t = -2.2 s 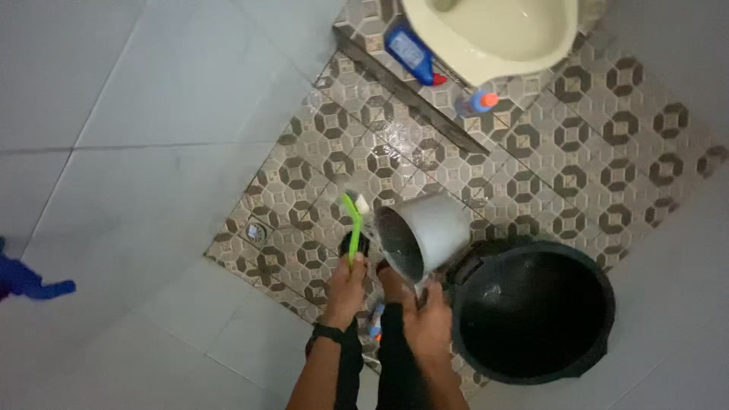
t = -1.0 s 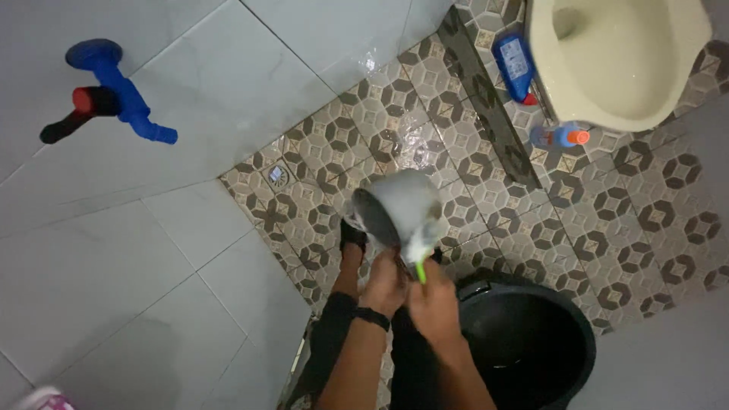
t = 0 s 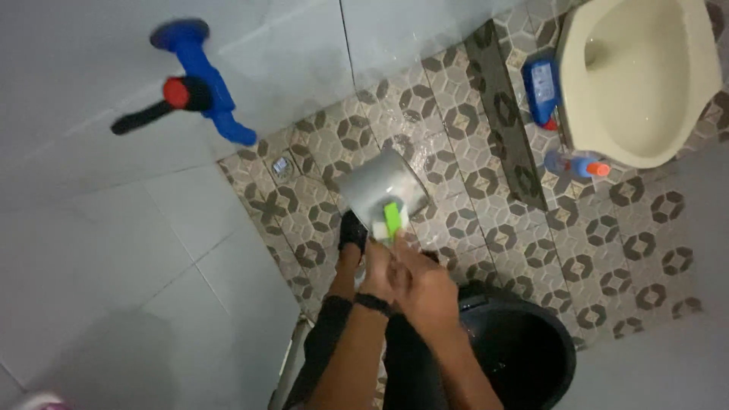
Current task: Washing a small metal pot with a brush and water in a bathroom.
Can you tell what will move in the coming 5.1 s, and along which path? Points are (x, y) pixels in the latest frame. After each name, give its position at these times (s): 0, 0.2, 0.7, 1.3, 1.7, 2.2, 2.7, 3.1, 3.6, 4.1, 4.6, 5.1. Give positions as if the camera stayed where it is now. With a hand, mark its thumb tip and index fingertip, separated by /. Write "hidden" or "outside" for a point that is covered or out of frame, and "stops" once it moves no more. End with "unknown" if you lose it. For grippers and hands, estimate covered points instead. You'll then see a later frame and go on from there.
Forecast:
small metal pot with handle: (382, 188) (386, 190) (406, 167) (444, 180) (447, 197) (404, 185) (387, 175) (383, 204) (385, 224) (386, 250) (411, 274) (410, 297)
green scrub brush: (396, 232) (427, 206) (461, 242) (539, 262) (548, 287) (493, 304) (480, 346) (514, 323) (493, 338) (446, 348) (481, 339) (475, 388)
left hand: (390, 227)/(398, 232) (390, 236)/(395, 243) (400, 220)/(408, 241) (406, 231)/(419, 245) (401, 251)/(411, 254) (368, 231)/(381, 249) (364, 243)/(375, 249) (376, 247)/(389, 284) (366, 262)/(379, 297) (374, 281)/(400, 322) (352, 292)/(394, 299) (345, 304)/(405, 320)
right hand: (404, 260)/(403, 234) (424, 233)/(423, 223) (457, 289)/(458, 244) (531, 305)/(532, 269) (540, 331)/(532, 290) (504, 348)/(491, 308) (479, 399)/(472, 340) (545, 378)/(516, 307) (499, 395)/(469, 328) (467, 394)/(445, 361) (486, 389)/(483, 341) outside/(459, 380)

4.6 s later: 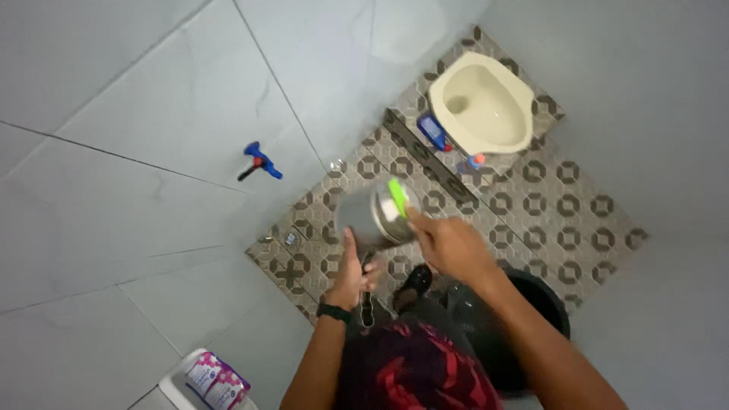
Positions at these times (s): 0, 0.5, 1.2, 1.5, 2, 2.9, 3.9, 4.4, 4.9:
small metal pot with handle: (375, 215) (384, 236) (403, 240) (388, 209) (381, 218) (374, 200) (304, 229) (296, 204) (294, 194)
green scrub brush: (404, 211) (419, 244) (435, 239) (425, 241) (407, 234) (390, 211) (256, 215) (262, 200) (344, 200)
left hand: (345, 228)/(376, 242) (347, 249)/(389, 255) (367, 243)/(408, 261) (358, 231)/(401, 246) (357, 233)/(388, 254) (356, 220)/(385, 225) (298, 229)/(313, 232) (301, 210)/(315, 214) (286, 209)/(309, 209)
right hand: (417, 233)/(408, 214) (429, 262)/(412, 247) (449, 270)/(435, 248) (438, 262)/(426, 234) (423, 256)/(405, 226) (404, 233)/(388, 206) (268, 208)/(257, 208) (274, 202)/(259, 195) (349, 205)/(351, 189)

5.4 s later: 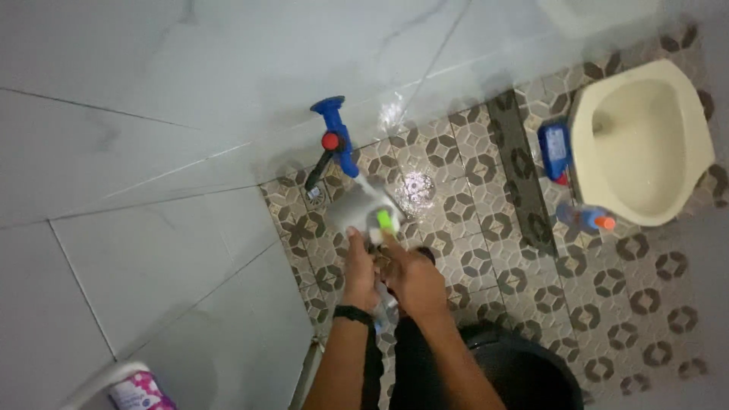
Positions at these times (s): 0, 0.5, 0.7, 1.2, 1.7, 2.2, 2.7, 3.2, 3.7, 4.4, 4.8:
small metal pot with handle: (362, 213) (371, 212) (370, 195) (373, 222) (376, 235) (375, 235) (376, 238) (386, 239) (397, 249) (407, 245) (388, 249)
green scrub brush: (390, 233) (398, 246) (401, 232) (406, 248) (411, 229) (399, 260) (407, 259) (418, 218) (417, 212) (453, 259) (433, 266)
left hand: (349, 229)/(375, 234) (348, 232)/(373, 239) (339, 214)/(375, 223) (349, 244)/(369, 264) (366, 261)/(380, 270) (353, 259)/(381, 263) (363, 269)/(385, 274) (374, 269)/(383, 297) (383, 284)/(398, 290) (392, 287)/(402, 281) (380, 255)/(377, 243)
right hand: (390, 259)/(384, 227) (404, 279)/(394, 249) (406, 259)/(395, 228) (414, 275)/(404, 243) (414, 257)/(412, 253) (405, 287)/(409, 275) (411, 278)/(405, 257) (427, 240)/(419, 218) (426, 226)/(420, 208) (441, 253)/(464, 239) (436, 272)/(433, 260)

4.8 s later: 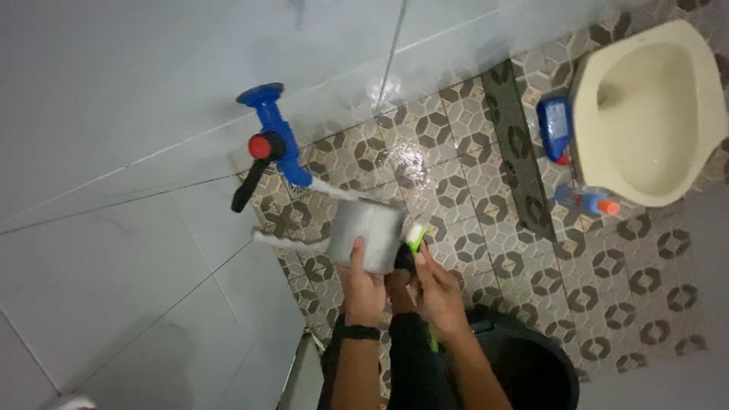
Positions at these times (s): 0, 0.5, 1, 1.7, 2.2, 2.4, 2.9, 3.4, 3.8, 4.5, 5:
small metal pot with handle: (367, 236) (360, 227) (348, 229) (357, 232) (365, 236) (359, 240) (337, 237) (346, 226) (356, 235) stops
green scrub brush: (416, 253) (396, 209) (383, 245) (373, 247) (389, 228) (388, 236) (380, 237) (385, 244) (393, 221) (395, 217) (391, 230)
left hand: (357, 243)/(356, 229) (360, 233)/(368, 260) (351, 234)/(361, 238) (378, 254)/(372, 233) (374, 268)/(371, 243) (377, 268)/(375, 250) (311, 232)/(298, 243) (312, 215)/(299, 230) (334, 225)/(331, 247) (328, 215)/(328, 247) (324, 214)/(318, 251)
right hand: (419, 260)/(417, 246) (396, 264)/(401, 206) (396, 276)/(396, 268) (394, 279)/(374, 240) (402, 264)/(391, 222) (402, 269)/(392, 233) (392, 249)/(382, 234) (408, 268)/(393, 252) (407, 241)/(395, 215) (403, 238)/(397, 211) (399, 256)/(389, 222)

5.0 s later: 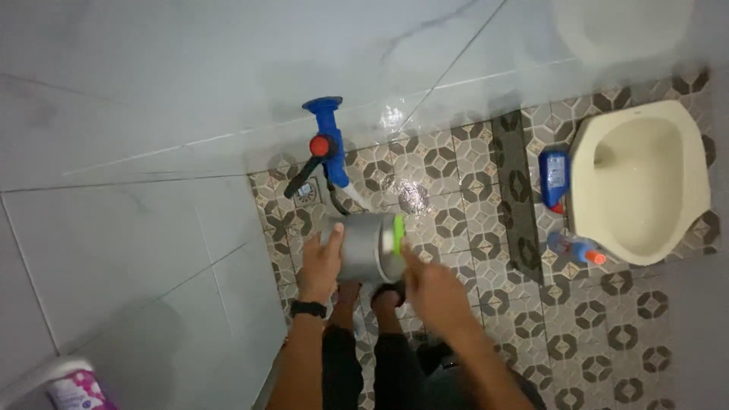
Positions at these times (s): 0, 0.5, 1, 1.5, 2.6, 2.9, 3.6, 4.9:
small metal pot with handle: (364, 247) (360, 248) (351, 232) (361, 185) (425, 199) (445, 194) (613, 222) outside
green scrub brush: (401, 249) (401, 246) (394, 267) (429, 256) (453, 255) (477, 264) (666, 361) outside
left hand: (338, 227)/(326, 262) (320, 227)/(325, 233) (330, 214)/(328, 242) (366, 219)/(369, 215) (378, 216)/(373, 205) (412, 209)/(402, 192) (522, 239)/(506, 229) unknown
right hand: (407, 275)/(400, 242) (412, 274)/(403, 240) (405, 283)/(396, 258) (427, 276)/(442, 252) (447, 283)/(457, 274) (471, 285)/(484, 282) (640, 368)/(680, 371) outside

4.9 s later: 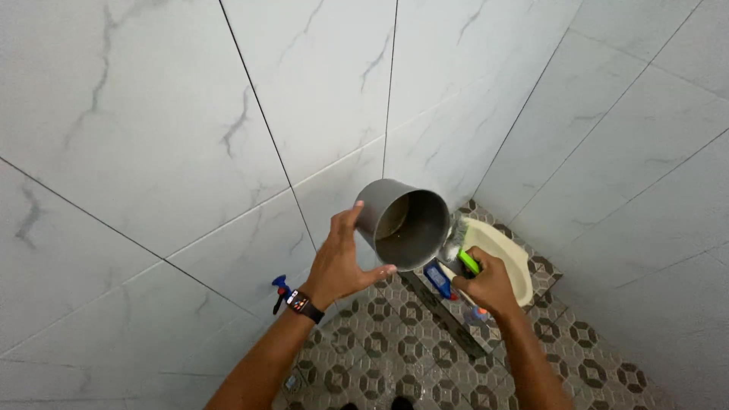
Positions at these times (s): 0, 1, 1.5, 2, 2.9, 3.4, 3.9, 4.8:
small metal pot with handle: (402, 223) (380, 282) (400, 304) (399, 308) (399, 308) (397, 300) (402, 319) (384, 300)
green scrub brush: (467, 261) (398, 284) (406, 306) (399, 299) (404, 320) (422, 320) (396, 338) (414, 305)
left hand: (394, 273)/(357, 199) (380, 316)/(384, 316) (386, 333)/(385, 341) (384, 339)/(372, 308) (389, 339)/(359, 306) (394, 341)/(362, 309) (388, 357)/(364, 319) (377, 332)/(380, 324)
right hand: (456, 280)/(462, 269) (423, 313)/(406, 282) (425, 328)/(428, 323) (411, 323)/(416, 323) (417, 336)/(421, 332) (428, 325)/(432, 321) (407, 344)/(406, 345) (430, 328)/(426, 313)

